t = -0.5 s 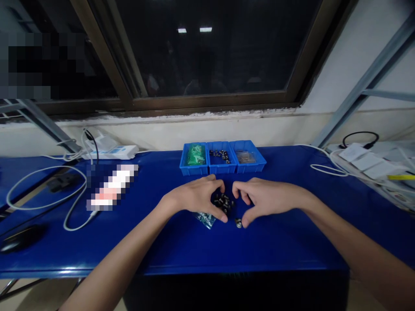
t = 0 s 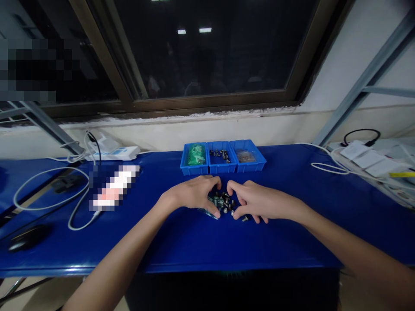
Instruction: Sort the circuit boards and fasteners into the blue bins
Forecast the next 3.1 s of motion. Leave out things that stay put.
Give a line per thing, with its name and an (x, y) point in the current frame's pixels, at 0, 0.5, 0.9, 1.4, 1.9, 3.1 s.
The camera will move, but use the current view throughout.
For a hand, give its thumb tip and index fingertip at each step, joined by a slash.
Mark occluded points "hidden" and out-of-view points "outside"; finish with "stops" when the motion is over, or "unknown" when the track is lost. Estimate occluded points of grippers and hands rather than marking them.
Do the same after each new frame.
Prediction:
pile of small black fasteners: (224, 204) (226, 201) (222, 190) (221, 185) (225, 186) (230, 187)
small teal bag of metal parts: (210, 212) (217, 211) (212, 205) (210, 201) (212, 201) (209, 206)
left hand: (219, 218)/(219, 193) (230, 215)/(223, 196) (225, 197)/(221, 190) (220, 187)/(222, 184) (219, 180)/(219, 181) (226, 180)/(223, 179)
right hand: (234, 218)/(233, 198) (233, 217)/(234, 202) (228, 197)/(228, 195) (227, 190)/(226, 192) (228, 184)/(228, 186) (228, 176)/(230, 178)

